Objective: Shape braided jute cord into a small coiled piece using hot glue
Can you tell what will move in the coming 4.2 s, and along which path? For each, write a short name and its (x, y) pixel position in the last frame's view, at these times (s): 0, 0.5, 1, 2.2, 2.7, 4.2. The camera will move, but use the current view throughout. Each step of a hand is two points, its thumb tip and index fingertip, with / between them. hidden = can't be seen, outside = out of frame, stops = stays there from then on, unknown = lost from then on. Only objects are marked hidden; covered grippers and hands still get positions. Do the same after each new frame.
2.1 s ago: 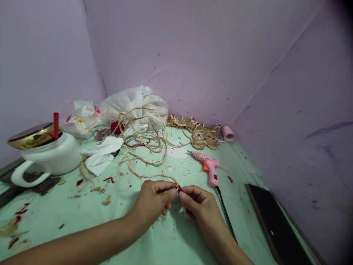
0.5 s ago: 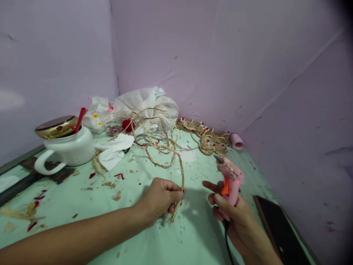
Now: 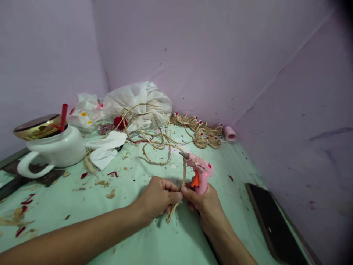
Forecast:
pink hot glue gun: (201, 170) (221, 167) (222, 200) (220, 200) (220, 200) (219, 203)
right hand: (180, 186)/(188, 189) (211, 182)/(206, 175) (221, 220)/(214, 218) (218, 217)/(213, 216) (219, 216)/(215, 221) (217, 221)/(212, 215)

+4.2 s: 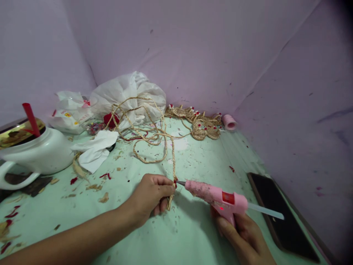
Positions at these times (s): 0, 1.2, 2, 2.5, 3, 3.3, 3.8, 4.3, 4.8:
pink hot glue gun: (220, 199) (219, 200) (220, 201) (218, 202) stops
braided jute cord: (174, 175) (170, 174) (169, 174) (167, 172) (166, 169) (165, 167) (163, 165) (162, 163) (166, 168)
left hand: (178, 189)/(175, 195) (177, 185)/(175, 190) (174, 183)/(172, 187) (172, 180)/(170, 183) (171, 176)/(168, 179) (170, 174)/(168, 178) (168, 171)/(165, 175) (167, 168)/(165, 172) (171, 176)/(168, 179)
right hand: (218, 217)/(212, 211) (220, 219)/(212, 210) (219, 219)/(213, 216) (218, 220)/(209, 204) (217, 222)/(206, 203) (216, 221)/(203, 203) stops

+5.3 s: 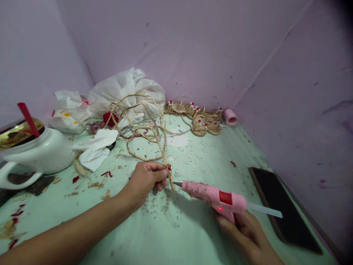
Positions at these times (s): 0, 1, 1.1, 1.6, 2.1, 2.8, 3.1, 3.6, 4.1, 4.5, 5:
pink hot glue gun: (217, 198) (210, 155) stops
braided jute cord: (167, 165) (168, 197) (168, 196) (165, 186) (161, 184) (157, 184) (156, 183) (153, 181) (154, 181) (166, 177) (166, 180)
left hand: (170, 172)/(168, 175) (172, 215)/(164, 224) (172, 217)/(164, 225) (164, 198)/(160, 206) (160, 190)/(159, 193) (159, 184)/(157, 188) (156, 181)/(154, 185) (152, 179)/(150, 180) (150, 176)/(148, 176) (153, 171)/(152, 178) (155, 185)/(158, 177)
right hand: (217, 215)/(206, 203) (170, 171)/(165, 168) (162, 177)/(161, 175) (176, 175)/(177, 178) (171, 195)/(166, 195) (171, 200)/(160, 201) (167, 207)/(156, 204) (159, 213)/(154, 205) (164, 200)/(158, 203) (178, 178)/(182, 175) (177, 179)/(180, 174)

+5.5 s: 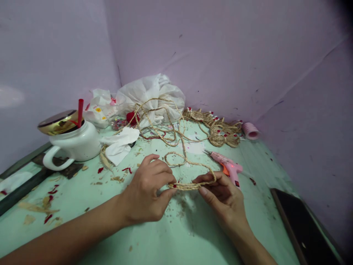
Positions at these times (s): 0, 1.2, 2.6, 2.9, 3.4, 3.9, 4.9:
braided jute cord: (188, 186) (184, 187) (175, 199) (176, 199) (178, 198) (177, 198) (185, 195)
left hand: (174, 187)/(177, 188) (174, 189)/(176, 191) (169, 204)/(171, 205) (169, 204)/(171, 206) (168, 204)/(173, 209) (169, 204)/(172, 204) (174, 206)/(174, 207)
right hand: (200, 188)/(203, 182) (211, 189)/(219, 182) (184, 202)/(177, 202) (185, 198)/(179, 199) (184, 197)/(180, 200) (184, 199)/(182, 197) (198, 192)/(200, 189)

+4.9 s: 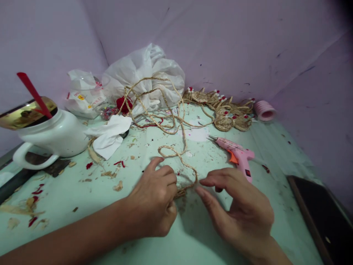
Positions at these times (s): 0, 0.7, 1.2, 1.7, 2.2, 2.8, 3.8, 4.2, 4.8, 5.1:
pink hot glue gun: (238, 153) (238, 153) (243, 153) (246, 160) (252, 188) (243, 191) (239, 191) (232, 191) (228, 192) (228, 193)
braided jute cord: (185, 189) (184, 190) (178, 178) (181, 177) (182, 175) (181, 175) (182, 169) stops
left hand: (172, 202)/(172, 203) (171, 200)/(172, 204) (167, 184)/(171, 189) (168, 182)/(175, 187) (170, 180)/(177, 184) (170, 179)/(176, 183) (182, 182)/(174, 187) (183, 184)/(176, 190) (182, 181)/(174, 185) (183, 180)/(175, 184)
right hand: (200, 188)/(202, 185) (213, 177)/(211, 175) (234, 158)/(234, 154) (242, 169)/(240, 171) (254, 209)/(234, 203) (243, 211)/(229, 210) (240, 210)/(228, 216) (237, 210)/(225, 214) stops

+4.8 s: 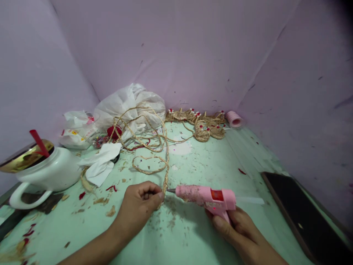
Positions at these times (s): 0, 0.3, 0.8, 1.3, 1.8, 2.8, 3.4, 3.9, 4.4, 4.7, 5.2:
pink hot glue gun: (210, 199) (209, 199) (226, 170) stops
braided jute cord: (165, 185) (166, 184) (165, 191) (172, 204) (169, 195) (168, 195) (163, 195) (162, 195) (162, 196) (162, 197) (163, 199)
left hand: (167, 195)/(162, 200) (167, 193)/(162, 199) (163, 204)/(159, 211) (166, 219)/(163, 226) (164, 208)/(162, 215) (163, 208)/(162, 214) (161, 204)/(161, 208) (159, 204)/(160, 208) (158, 205)/(159, 206) (159, 202)/(159, 207) (159, 213)/(163, 213)
right hand: (213, 216)/(208, 218) (212, 214)/(209, 218) (228, 173)/(222, 174) (169, 164)/(164, 175) (180, 178)/(184, 177) (179, 197)/(175, 195) (169, 204)/(169, 200) (171, 211)/(168, 211) (169, 218)/(158, 215) (173, 217)/(157, 215) (173, 213)/(158, 214)

